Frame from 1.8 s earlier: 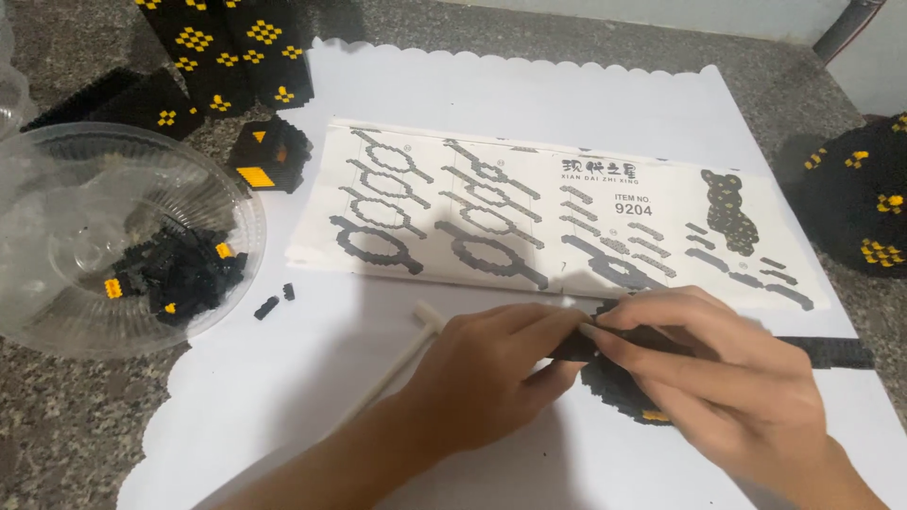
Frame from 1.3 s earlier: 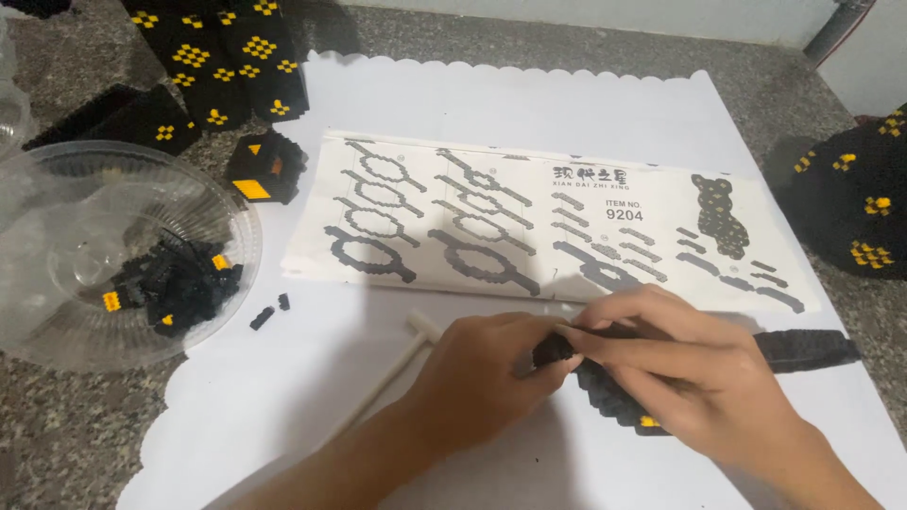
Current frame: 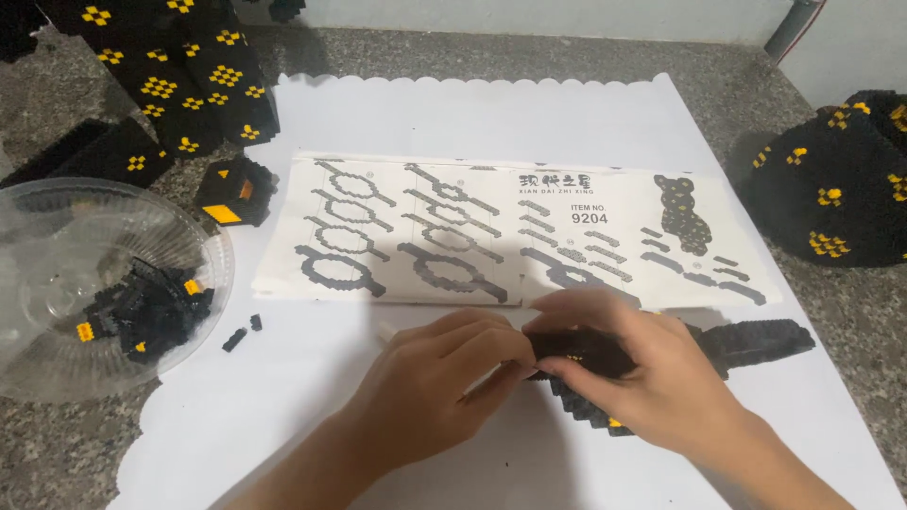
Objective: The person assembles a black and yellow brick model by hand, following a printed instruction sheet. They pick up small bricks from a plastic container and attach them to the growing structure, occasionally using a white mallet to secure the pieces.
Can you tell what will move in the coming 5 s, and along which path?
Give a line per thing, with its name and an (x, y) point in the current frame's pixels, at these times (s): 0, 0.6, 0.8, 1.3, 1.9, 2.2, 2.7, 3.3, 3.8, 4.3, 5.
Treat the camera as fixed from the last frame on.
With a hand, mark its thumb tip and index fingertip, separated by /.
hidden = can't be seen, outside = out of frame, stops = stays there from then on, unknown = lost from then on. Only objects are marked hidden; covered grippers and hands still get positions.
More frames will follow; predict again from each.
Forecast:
black and yellow brick head model with ears: (612, 371) (639, 379) (652, 376) (666, 373) (662, 373) (660, 373) (666, 372) (667, 373) (664, 377) (659, 374) (660, 371)
small white mallet: (385, 333) (407, 351) (413, 357) (474, 347) (541, 354) (593, 302) (574, 347) (586, 350) (599, 350) (536, 329) (568, 338)
left hand: (526, 358)/(521, 366) (505, 383)/(527, 346) (431, 376)/(406, 314) (429, 381)/(448, 352) (502, 389)/(510, 343) (524, 349)/(535, 316) (540, 351)/(527, 384) (549, 364)/(543, 368) (536, 381)/(541, 340) (497, 345)/(494, 333) (515, 352)/(515, 344)
right hand: (549, 364)/(544, 312) (550, 365)/(536, 309) (561, 370)/(530, 312) (549, 369)/(544, 329) (556, 367)/(537, 333) (558, 368)/(535, 329) (555, 370)/(537, 331) (560, 373)/(534, 328) (551, 375)/(544, 341) (553, 374)/(534, 324) (557, 364)/(535, 332)

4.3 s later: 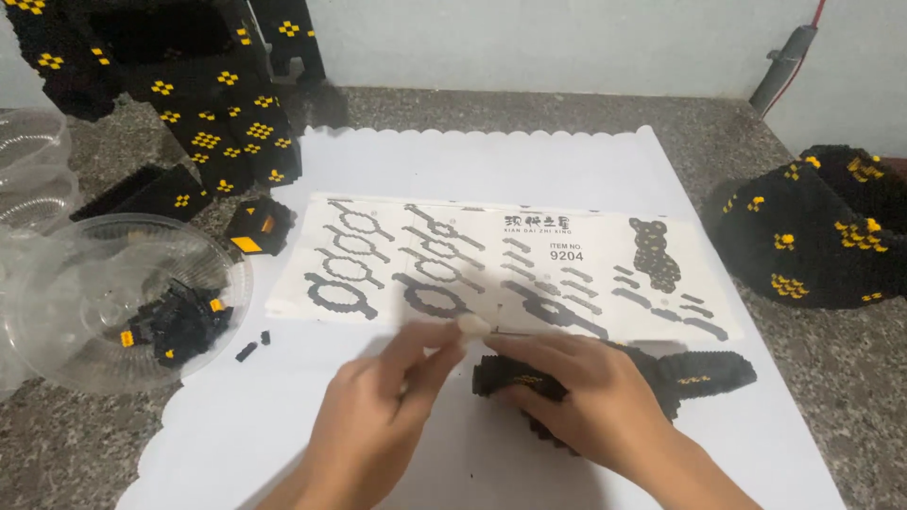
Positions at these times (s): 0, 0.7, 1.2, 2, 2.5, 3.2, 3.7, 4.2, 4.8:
black and yellow brick head model with ears: (602, 392) (602, 389) (605, 388) (606, 389) (582, 390) (569, 393) (568, 385) (553, 418) (541, 415)
small white mallet: (461, 336) (489, 344) (496, 339) (496, 366) (448, 326) (331, 324) stops
left hand: (451, 356)/(453, 347) (467, 363)/(476, 360) (464, 348)/(483, 314) (472, 399)/(499, 357) (415, 361)/(445, 336) (521, 419)/(521, 370) (494, 363)/(503, 334) (488, 359)/(506, 328) (489, 333)/(488, 314)
right hand: (512, 389)/(495, 343) (514, 380)/(495, 350) (511, 380)/(507, 360) (510, 392)/(500, 362) (529, 410)/(529, 340) (547, 453)/(523, 358) (616, 399)/(599, 325) (531, 361)/(494, 332) (532, 363)/(499, 320)

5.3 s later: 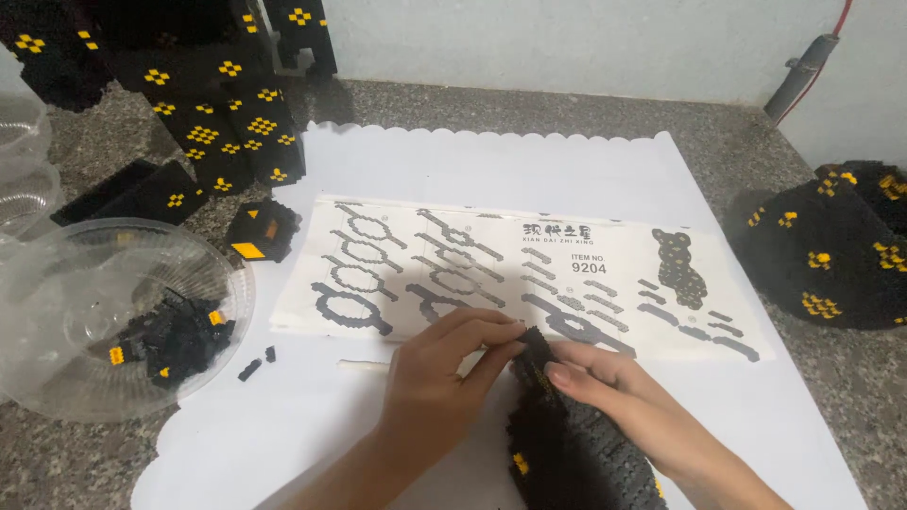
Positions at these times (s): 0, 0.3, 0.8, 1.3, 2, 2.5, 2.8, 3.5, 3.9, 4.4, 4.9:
black and yellow brick head model with ears: (578, 448) (575, 449) (570, 450) (566, 450) (583, 449) (577, 433) (527, 435) (437, 456) stops
long small black brick: (249, 368) (249, 368) (249, 368) hidden hidden (500, 335) (490, 332) hidden hidden hidden hidden
short small black brick: (271, 354) (271, 354) (271, 354) (279, 349) (290, 343) stops
left hand: (515, 345)/(522, 329) (513, 346)/(516, 337) (505, 346)/(508, 342) (355, 313)/(381, 312) (280, 351)/(285, 341) (501, 343)/(511, 325) (490, 340)/(495, 322) (548, 454)/(562, 445) (536, 478)/(561, 469) (534, 463)/(567, 478) (544, 467)/(568, 478)
right hand: (546, 368)/(508, 357) (547, 365)/(541, 399) (538, 388)/(512, 353) (537, 385)/(516, 345) (555, 370)/(526, 323) (585, 332)/(562, 293) (579, 346)/(572, 312) (554, 482)/(526, 417) outside/(549, 463) outside/(539, 479) outside/(541, 478)

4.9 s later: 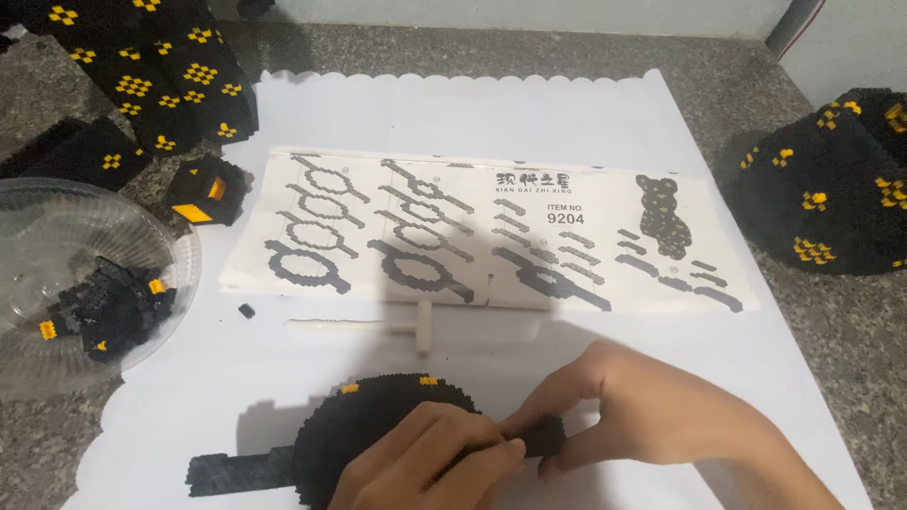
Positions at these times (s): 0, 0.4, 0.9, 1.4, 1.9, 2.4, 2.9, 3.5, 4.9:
black and yellow brick head model with ears: (377, 432) (379, 432) (376, 433) (389, 452) (386, 463) (397, 451) (384, 447) (386, 444) (407, 466)
small white mallet: (377, 326) (377, 326) (377, 326) (377, 326) (364, 298) (494, 428) (492, 461) (493, 455) (414, 375)
left hand: (495, 436)/(520, 447) (492, 438)/(524, 445) (503, 424)/(495, 471) (339, 361)/(358, 326) (345, 314)/(348, 319) (415, 507)/(476, 425) (443, 491)/(474, 437) (400, 505)/(485, 428) (381, 407)/(412, 381)
right hand: (551, 480)/(503, 444) (551, 480)/(501, 444) (553, 478)/(504, 446) (553, 483)/(497, 413) (545, 481)/(499, 426) (555, 478)/(491, 370) (550, 509)/(493, 447) (546, 496)/(500, 447) (564, 500)/(499, 431)

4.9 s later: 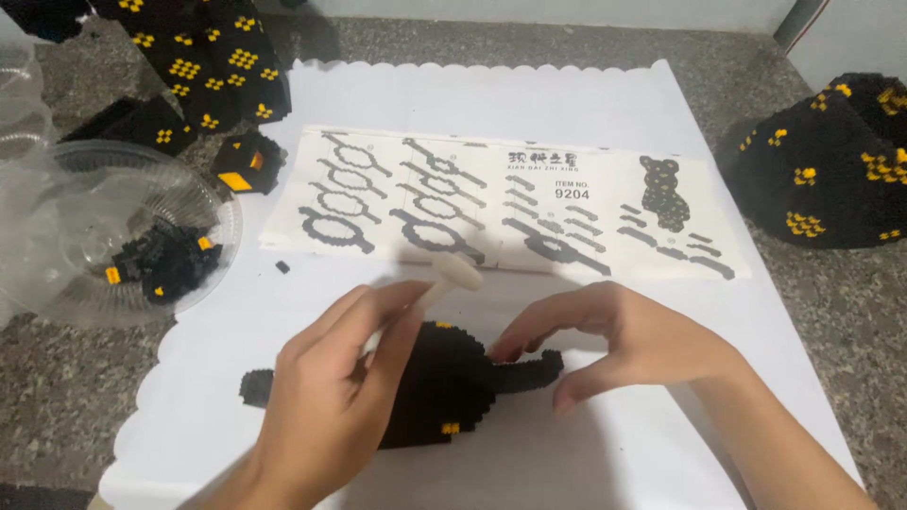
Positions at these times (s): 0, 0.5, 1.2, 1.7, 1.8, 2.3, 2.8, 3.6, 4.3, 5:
black and yellow brick head model with ears: (422, 382) (419, 387) (407, 375) (404, 373) (405, 375) (405, 374) (405, 373) (408, 381) (405, 385) (407, 378)
small white mallet: (432, 290) (435, 307) (499, 373) (501, 384) (493, 370) (506, 376) (500, 369) (349, 313) (319, 367) (336, 283)
left hand: (404, 317)/(430, 301) (404, 318)/(430, 299) (447, 406)/(490, 355) (435, 411)/(474, 369) (424, 411)/(477, 354) (448, 410)/(488, 364) (430, 407)/(475, 354) (329, 338)/(346, 309) (321, 391)/(326, 345) (328, 299)/(341, 287)
right hand: (556, 411)/(502, 358) (534, 403)/(499, 381) (544, 408)/(518, 390) (544, 407)/(504, 378) (545, 407)/(503, 378) (548, 409)/(514, 384) (547, 408)/(510, 382) (536, 382)/(507, 361) (549, 378)/(498, 319) (526, 367)/(501, 345)

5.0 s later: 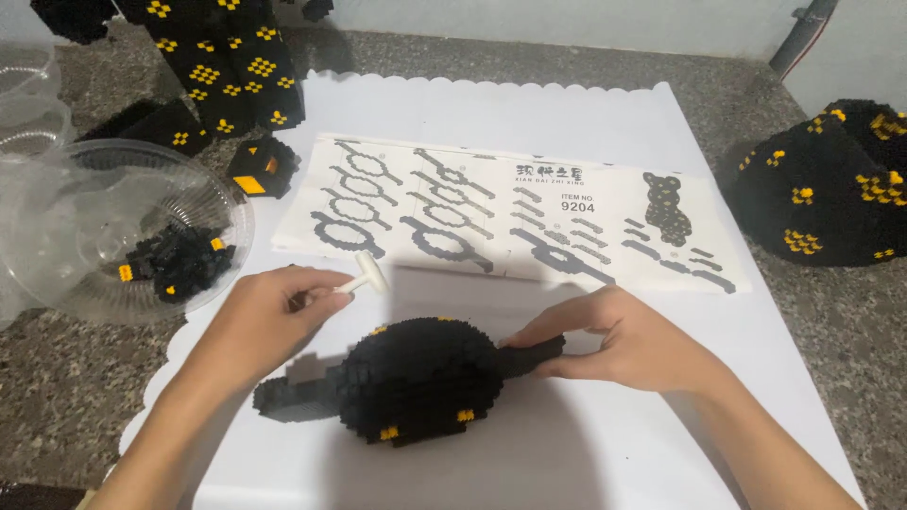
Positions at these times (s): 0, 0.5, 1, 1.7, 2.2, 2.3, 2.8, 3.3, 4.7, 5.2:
black and yellow brick head model with ears: (419, 378) (426, 384) (457, 407) (480, 383) (515, 350) (516, 352) (536, 332) stops
small white mallet: (354, 282) (296, 309) (296, 309) (296, 309) (296, 309) (296, 309) (296, 309) (296, 309) hidden hidden
left hand: (342, 299)/(354, 289) (405, 369)/(445, 305) (442, 458)/(481, 327) (513, 377)/(400, 287) (473, 336)/(388, 245) (455, 323)/(448, 264) (478, 311)/(483, 288) (456, 286)/(463, 289) (423, 285)/(418, 286) (426, 291)/(423, 292)
right hand: (537, 370)/(513, 349) (536, 351)/(514, 341) (516, 328)/(545, 343) (663, 500)/(521, 324) (662, 402)/(591, 319) (663, 394)/(594, 315) (658, 343)/(604, 285) (644, 340)/(593, 298) stops

